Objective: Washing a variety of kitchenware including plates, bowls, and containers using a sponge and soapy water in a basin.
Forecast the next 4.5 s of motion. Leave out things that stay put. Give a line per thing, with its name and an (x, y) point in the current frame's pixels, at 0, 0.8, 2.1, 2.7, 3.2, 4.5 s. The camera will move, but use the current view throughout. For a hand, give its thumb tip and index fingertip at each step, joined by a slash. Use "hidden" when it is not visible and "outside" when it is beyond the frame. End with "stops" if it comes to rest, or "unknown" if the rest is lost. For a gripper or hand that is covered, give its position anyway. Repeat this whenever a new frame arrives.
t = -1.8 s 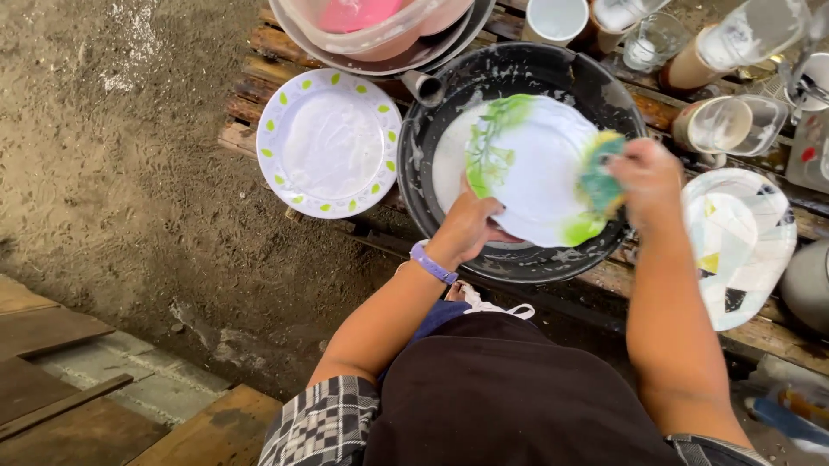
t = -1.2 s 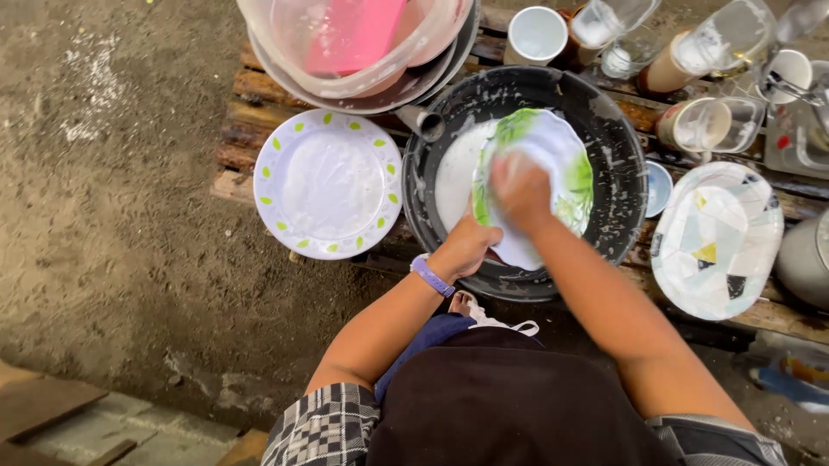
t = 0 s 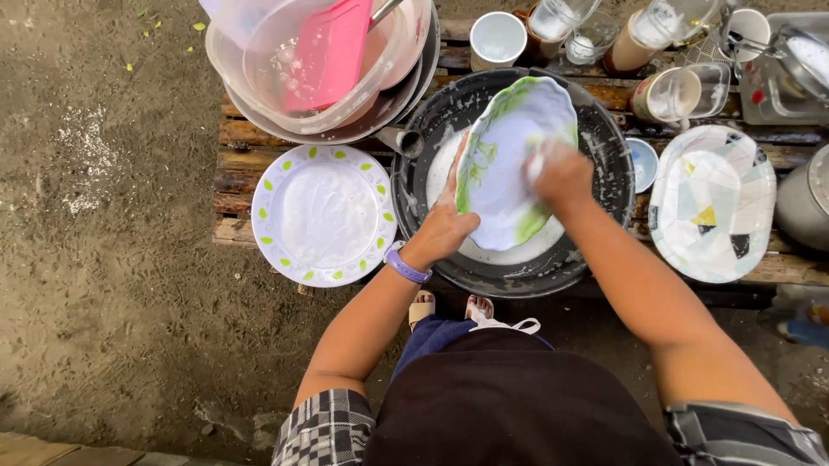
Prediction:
white scalloped plate with green floral pattern: (517, 163) (482, 148) (531, 165) (531, 140) (527, 141) (280, 234)
green and yellow sponge: (538, 164) (519, 124) (571, 139) (573, 74) (561, 65) (352, 64)
pink rectangular plastic lid: (328, 54) (328, 54) (328, 54) (328, 54) (328, 54) (305, 56)
left hand: (480, 235)/(471, 141) (433, 183)/(417, 107) (514, 184)/(506, 168) (492, 147)/(498, 147) (484, 143)/(492, 152) (287, 285)/(291, 301)
right hand: (533, 153)/(543, 157) (525, 122)/(532, 129) (536, 144)/(557, 128) (583, 61)/(576, 42) (562, 49)/(558, 35) (348, 68)/(335, 24)

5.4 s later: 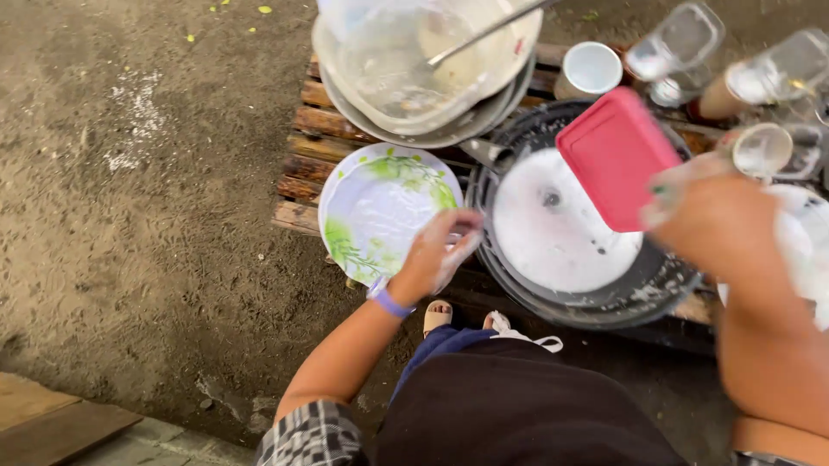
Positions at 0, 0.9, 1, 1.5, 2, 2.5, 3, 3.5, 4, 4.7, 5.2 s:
green and yellow sponge: (662, 198) (556, 227) (550, 229) (582, 189) (675, 196) (745, 195) hidden hidden hidden (766, 214) (580, 209)
pink rectangular plastic lid: (622, 158) (569, 209) (561, 205) (561, 210) (614, 224) (581, 231) (596, 240) (576, 222) (588, 232) (591, 224) (569, 213)
left hand: (478, 236)/(481, 220) (517, 230)/(515, 226) (516, 241)/(510, 230) (541, 175)/(529, 169) (587, 222)/(584, 200) (547, 234)/(530, 223) (554, 206)/(548, 212) (539, 199)/(527, 197) (573, 222)/(559, 213) (572, 244)/(539, 210) (553, 262)/(549, 239)
right hand: (653, 207)/(658, 184) (540, 241)/(531, 209) (564, 245)/(557, 225) (578, 205)/(582, 184) (678, 193)/(683, 172) (745, 197)/(765, 183) (688, 216)/(704, 199) (683, 211)/(692, 204) (687, 240)/(694, 216) (781, 205)/(771, 193) (585, 216)/(591, 202)

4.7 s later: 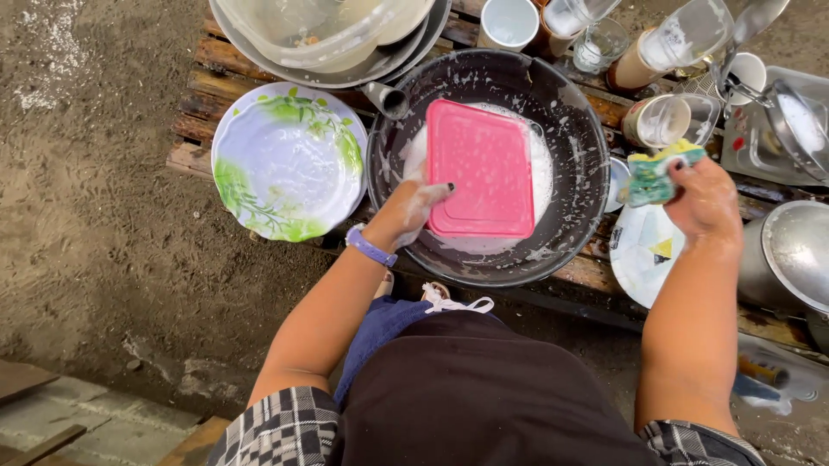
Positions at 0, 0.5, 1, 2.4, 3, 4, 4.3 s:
green and yellow sponge: (658, 175) (481, 158) (476, 176) (469, 175) (656, 186) (625, 180) (649, 184)
pink rectangular plastic lid: (479, 170) (480, 167) (465, 142) (491, 167) (449, 156) (458, 172) (475, 175)
left hand: (458, 188)/(436, 155) (460, 217)/(462, 195) (447, 194)/(450, 174) (476, 223)/(483, 169) (431, 199)/(423, 159) (436, 207)/(429, 178) (458, 212)/(422, 148)
right hand: (671, 166)/(664, 154) (485, 166)/(492, 151) (469, 170)/(479, 182) (466, 175)/(473, 174) (663, 173)/(668, 175) (632, 181)/(629, 176) (675, 188)/(668, 175)

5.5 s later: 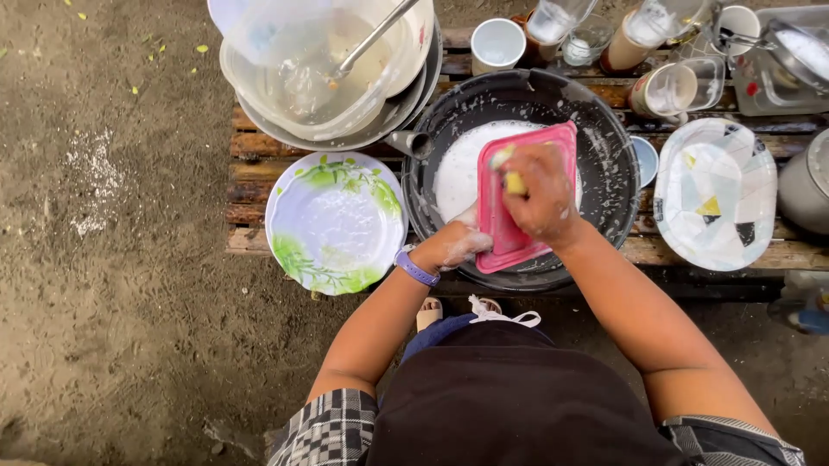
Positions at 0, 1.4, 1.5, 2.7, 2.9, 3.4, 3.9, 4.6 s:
green and yellow sponge: (509, 173) (503, 201) (501, 179) (551, 147) (550, 155) (512, 162) (559, 160) (516, 158)
pink rectangular plastic lid: (525, 197) (509, 137) (523, 150) (523, 198) (519, 203) (530, 183) (528, 191) (497, 198)
left hand: (521, 249)/(522, 221) (470, 163)/(468, 152) (503, 170)/(496, 158) (507, 236)/(507, 190) (503, 238)/(499, 191) (515, 191)/(512, 174) (505, 202)/(507, 184) (495, 200)/(502, 165)
right hand: (506, 175)/(506, 164) (500, 203)/(496, 192) (498, 185)/(493, 174) (532, 136)/(532, 127) (543, 139)/(532, 134) (503, 152)/(505, 146) (561, 123)/(565, 122) (499, 152)/(504, 145)

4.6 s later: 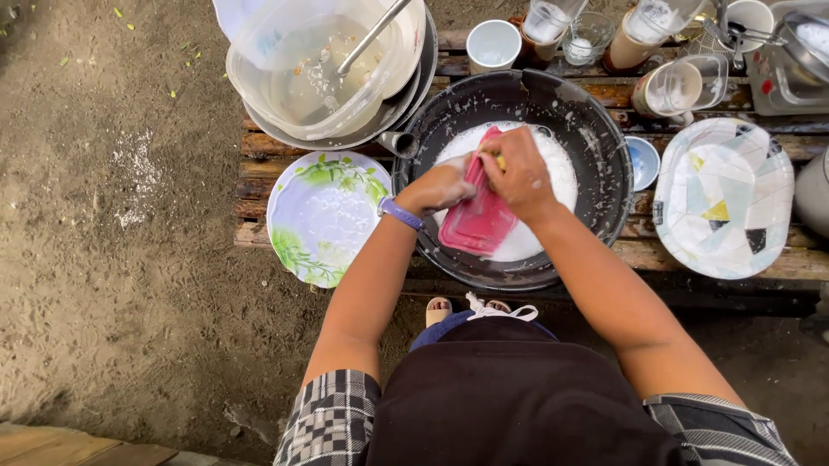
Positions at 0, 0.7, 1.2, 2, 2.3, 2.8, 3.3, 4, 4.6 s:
green and yellow sponge: (497, 162) (526, 183) (534, 185) (510, 162) (528, 188) (518, 182) (516, 163) (516, 161) (518, 174)
pink rectangular plastic lid: (482, 201) (487, 194) (483, 200) (491, 197) (485, 193) (488, 191) (490, 176) (487, 177) (481, 151)
left hand: (479, 203)/(489, 168) (489, 199)/(487, 167) (477, 208)/(477, 175) (482, 202)/(487, 166) (478, 210)/(479, 173) (476, 208)/(474, 173) (482, 194)/(489, 168) (468, 196)/(471, 166) (466, 174)/(452, 151)
right hand: (479, 155)/(485, 149) (525, 154)/(529, 152) (538, 157)/(545, 149) (518, 135)/(524, 134) (530, 161)/(536, 159) (524, 148)/(533, 138) (509, 155)/(525, 123) (533, 125)/(538, 130) (522, 161)/(522, 162)

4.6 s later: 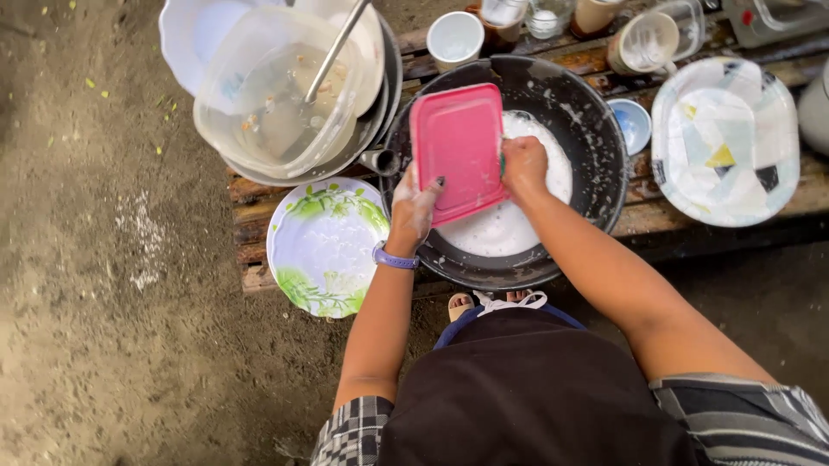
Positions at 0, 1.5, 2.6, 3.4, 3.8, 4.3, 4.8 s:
green and yellow sponge: (504, 163) (508, 137) (508, 151) (454, 183) (485, 135) (495, 116) (511, 107)
pink rectangular plastic lid: (459, 153) (459, 184) (491, 178) (515, 181) (510, 175) (510, 180) (485, 176)
left hand: (448, 180)/(430, 159) (428, 180)/(409, 167) (461, 219)/(465, 216) (479, 212)/(480, 210) (477, 181)/(480, 166) (468, 207)/(476, 159) (460, 200)/(457, 192)
right hand: (505, 149)/(505, 150) (496, 127)/(502, 118) (496, 167)/(505, 149) (461, 179)/(458, 174) (466, 159)/(468, 157) (484, 129)/(493, 109) (499, 112)/(500, 99)

